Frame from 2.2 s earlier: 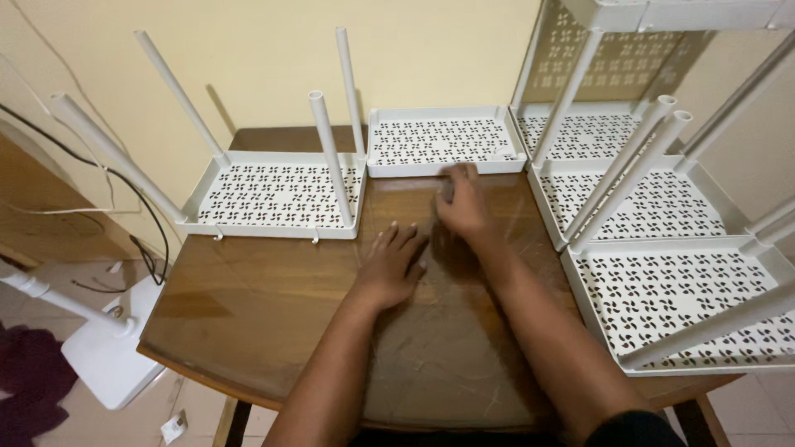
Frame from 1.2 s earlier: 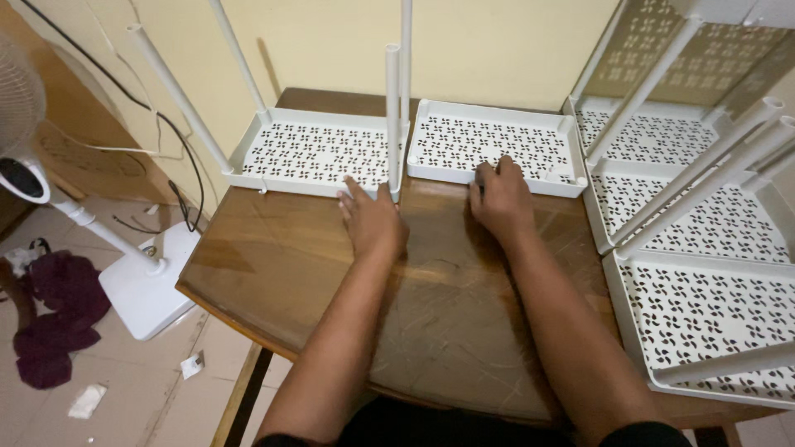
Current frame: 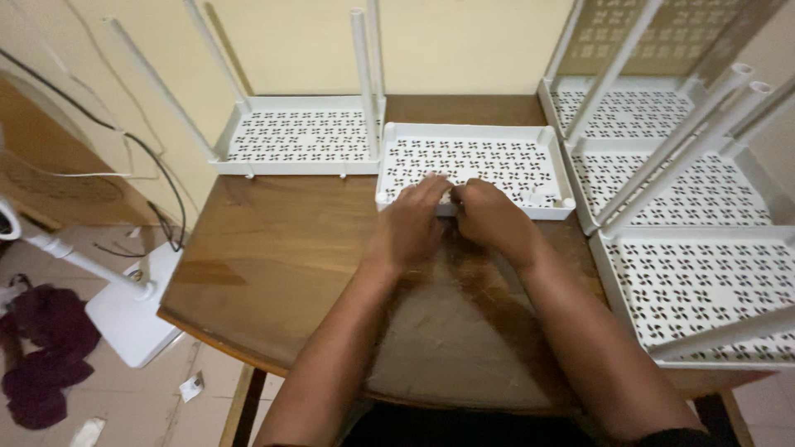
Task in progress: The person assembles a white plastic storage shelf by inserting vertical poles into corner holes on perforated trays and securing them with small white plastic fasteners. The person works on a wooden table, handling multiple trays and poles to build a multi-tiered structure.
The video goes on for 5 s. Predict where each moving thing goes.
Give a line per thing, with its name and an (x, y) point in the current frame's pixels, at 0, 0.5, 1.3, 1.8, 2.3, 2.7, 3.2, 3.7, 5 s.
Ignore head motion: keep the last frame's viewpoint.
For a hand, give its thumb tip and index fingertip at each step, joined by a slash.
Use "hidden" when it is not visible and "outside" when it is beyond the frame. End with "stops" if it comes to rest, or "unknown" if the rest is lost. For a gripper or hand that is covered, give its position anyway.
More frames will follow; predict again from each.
white perforated tray without poles: (472, 170) (465, 175) (464, 178) (467, 176) (467, 176) (469, 175) (472, 146) (465, 122) (465, 122)
white perforated tray with four poles: (715, 296) (715, 296) (715, 296) (715, 296) (715, 296) (715, 296) (715, 296) (715, 296) (733, 287)
small white plastic hook: (540, 196) (523, 190) (502, 183) (481, 188) (451, 195) (467, 215) (451, 212) (444, 199) (492, 206)
left hand: (429, 215)/(443, 182) (425, 221)/(438, 207) (430, 215)/(441, 188) (447, 212)/(452, 193) (437, 196)/(435, 187) (451, 218)/(442, 220) (438, 217)/(433, 203) (432, 206)/(430, 199) (432, 216)/(436, 214)
right hand: (462, 208)/(453, 198) (524, 200)/(525, 180) (493, 190)/(500, 175) (454, 198)/(452, 189) (455, 211)/(452, 194) (478, 210)/(485, 221) (473, 195)/(482, 190) (467, 186)/(488, 159) (670, 311)/(658, 327)

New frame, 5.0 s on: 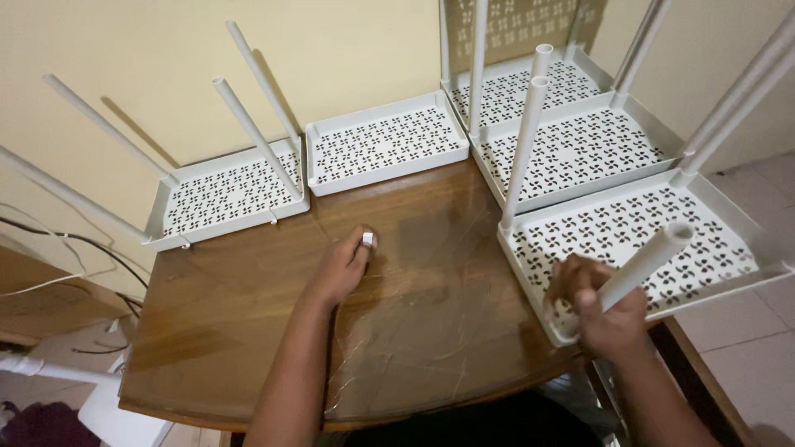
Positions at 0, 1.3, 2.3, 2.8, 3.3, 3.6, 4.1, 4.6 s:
white perforated tray with four poles: (634, 248) (409, 317) (392, 265) (397, 241) (394, 223) stops
small white plastic hook: (368, 238) (248, 231) (315, 350) (372, 283) (401, 235) (404, 238) (409, 243) (411, 248)
left hand: (367, 245)/(372, 241) (253, 239)/(259, 238) (306, 352)/(311, 344) (361, 288)/(370, 272) (372, 252)/(377, 235) (379, 282)/(376, 245) (369, 276)/(375, 256) (364, 270)/(370, 253)
right hand: (576, 286)/(575, 302) (219, 341)/(258, 349) (320, 326)/(318, 290) (407, 296)/(394, 280) (398, 266)/(410, 252) (404, 257)/(411, 248) (413, 247)/(399, 243) (409, 254)/(404, 251)

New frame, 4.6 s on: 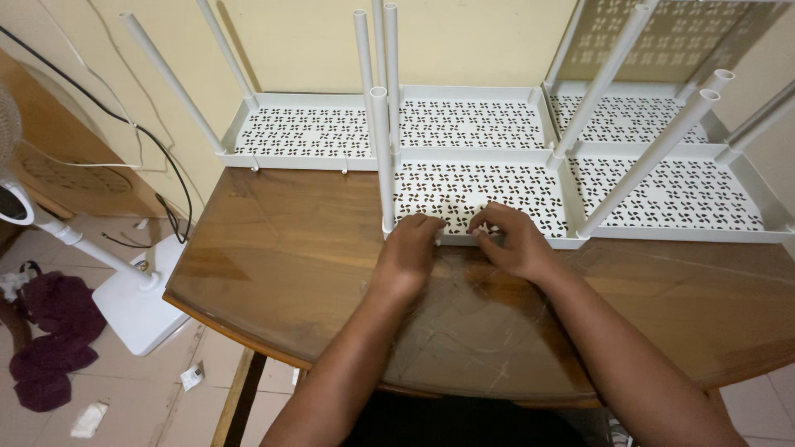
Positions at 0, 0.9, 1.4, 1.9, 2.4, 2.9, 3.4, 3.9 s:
small white plastic hook: (482, 228) (479, 229) (497, 217) (517, 203) (525, 210) (521, 220) (530, 235) (528, 241)
left hand: (433, 237)/(443, 222) (438, 239)/(439, 235) (437, 243)/(450, 236) stops
right hand: (479, 234)/(474, 230) (480, 237)/(471, 228) (485, 218)/(473, 210) (510, 212)/(506, 195) (517, 216)/(511, 206) (519, 224)/(514, 206) (530, 239)/(524, 227) (528, 241)/(522, 233)

